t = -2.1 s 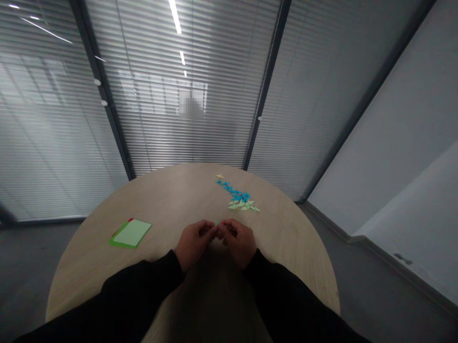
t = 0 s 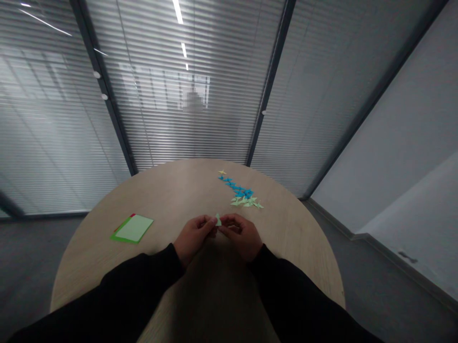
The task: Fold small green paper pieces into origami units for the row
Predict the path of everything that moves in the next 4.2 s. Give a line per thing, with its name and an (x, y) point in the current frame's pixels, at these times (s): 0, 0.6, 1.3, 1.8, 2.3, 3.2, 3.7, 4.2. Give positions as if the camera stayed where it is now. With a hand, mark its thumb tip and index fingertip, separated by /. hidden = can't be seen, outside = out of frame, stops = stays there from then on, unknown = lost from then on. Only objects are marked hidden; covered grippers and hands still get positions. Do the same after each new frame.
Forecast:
left hand: (218, 218)/(217, 227) (217, 215)/(218, 228) (218, 217)/(217, 225) (218, 218)/(220, 221) (220, 224)/(218, 225) (221, 224)/(220, 227) (222, 226)/(220, 226) (217, 225)/(212, 218)

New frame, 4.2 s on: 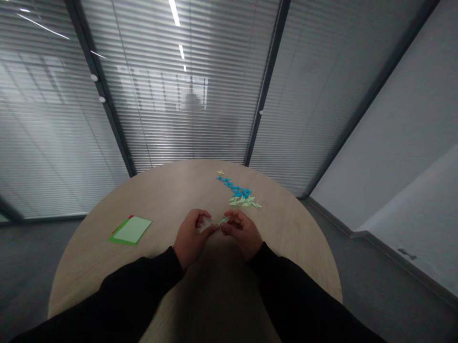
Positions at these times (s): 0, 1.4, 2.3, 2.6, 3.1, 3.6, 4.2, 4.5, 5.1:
left hand: (216, 225)/(210, 219) (218, 226)/(216, 223) (218, 225)/(213, 221) (217, 224)/(212, 220) (218, 224)/(217, 222) (219, 223)/(217, 227) (218, 224)/(215, 223) (220, 227)/(221, 223) (220, 228)/(217, 227)
right hand: (221, 226)/(226, 217) (218, 227)/(220, 223) (218, 226)/(222, 218) (218, 226)/(221, 219) (219, 225)/(224, 219) (217, 226)/(218, 224) (219, 227)/(219, 229) stops

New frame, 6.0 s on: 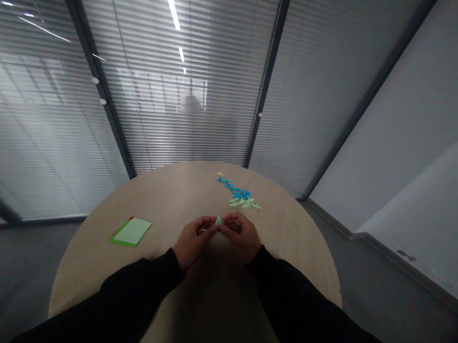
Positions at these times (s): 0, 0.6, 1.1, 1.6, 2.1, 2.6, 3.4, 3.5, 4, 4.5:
small pale green origami unit: (218, 221) (218, 223) (218, 223) (215, 220) (215, 219) (214, 222) (214, 223) (214, 224) (222, 233) (220, 233)
left hand: (218, 226)/(219, 221) (218, 226)/(218, 228) (220, 229)/(218, 224) (216, 225)/(215, 220) (216, 222)/(215, 219) (217, 227)/(216, 220) (223, 233)/(216, 221) (223, 236)/(218, 222) (221, 236)/(227, 229) (220, 235)/(220, 236)
right hand: (218, 227)/(225, 222) (222, 227)/(220, 224) (219, 230)/(218, 231) (218, 234)/(215, 234) (215, 232)/(210, 226) (219, 227)/(218, 224) (220, 229)/(218, 224) (219, 228)/(218, 227) (222, 223)/(222, 228) (219, 224)/(220, 230)

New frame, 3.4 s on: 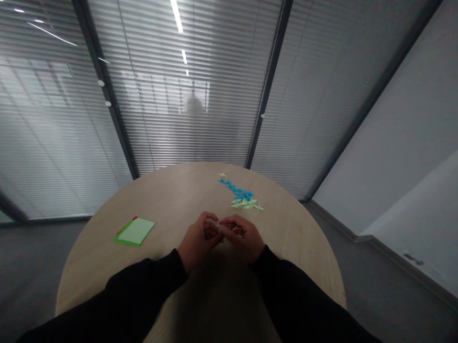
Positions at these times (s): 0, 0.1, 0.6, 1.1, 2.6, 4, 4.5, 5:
small pale green origami unit: (217, 224) (217, 225) (225, 234) (223, 234) (219, 225) (222, 237) (221, 238) (223, 231)
left hand: (226, 234)/(219, 222) (225, 237)/(221, 223) (223, 237)/(230, 230) (222, 236)/(223, 237) (222, 228)/(219, 228) (221, 236)/(220, 242) (221, 238)/(219, 242) (224, 232)/(223, 235)
right hand: (223, 230)/(221, 225) (222, 229)/(221, 228) (225, 224)/(225, 230) (222, 225)/(223, 231) (223, 227)/(223, 224) (223, 236)/(224, 233) (224, 238)/(225, 234) (228, 232)/(226, 228)

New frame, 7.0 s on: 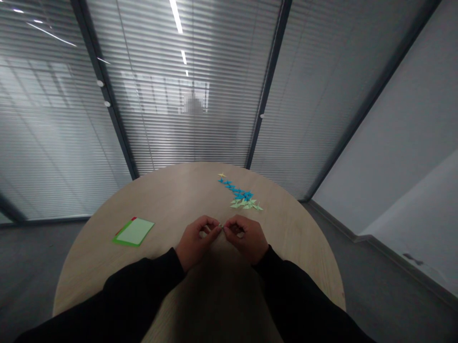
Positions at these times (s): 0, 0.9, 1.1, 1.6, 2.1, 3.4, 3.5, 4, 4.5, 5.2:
small pale green origami unit: (221, 227) (219, 229) (222, 229) (222, 228) (221, 227) (227, 198) stops
left hand: (221, 228)/(219, 229) (219, 224)/(223, 227) (220, 228)/(222, 225) (218, 229)/(224, 222) (219, 228)/(223, 223) (212, 223)/(215, 221) (213, 224)/(216, 223) (212, 226)/(217, 225) (208, 233)/(213, 226) (212, 239)/(211, 225)

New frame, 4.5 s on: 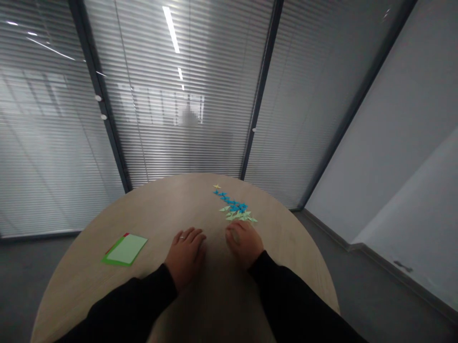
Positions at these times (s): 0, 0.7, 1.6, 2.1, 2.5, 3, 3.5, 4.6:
pale green paper sheet: (127, 249) (127, 249) (127, 249) (121, 248) (124, 248) (122, 247) (212, 233) (192, 216)
left hand: (203, 247)/(209, 240) (207, 253)/(207, 239) (154, 240)/(157, 236) (151, 236)/(151, 238) (156, 237)/(159, 239) (157, 235)/(160, 236) (204, 229)/(201, 231) (185, 220)/(184, 221)
right hand: (230, 229)/(227, 227) (214, 255)/(215, 235) (214, 255)/(216, 235) unknown

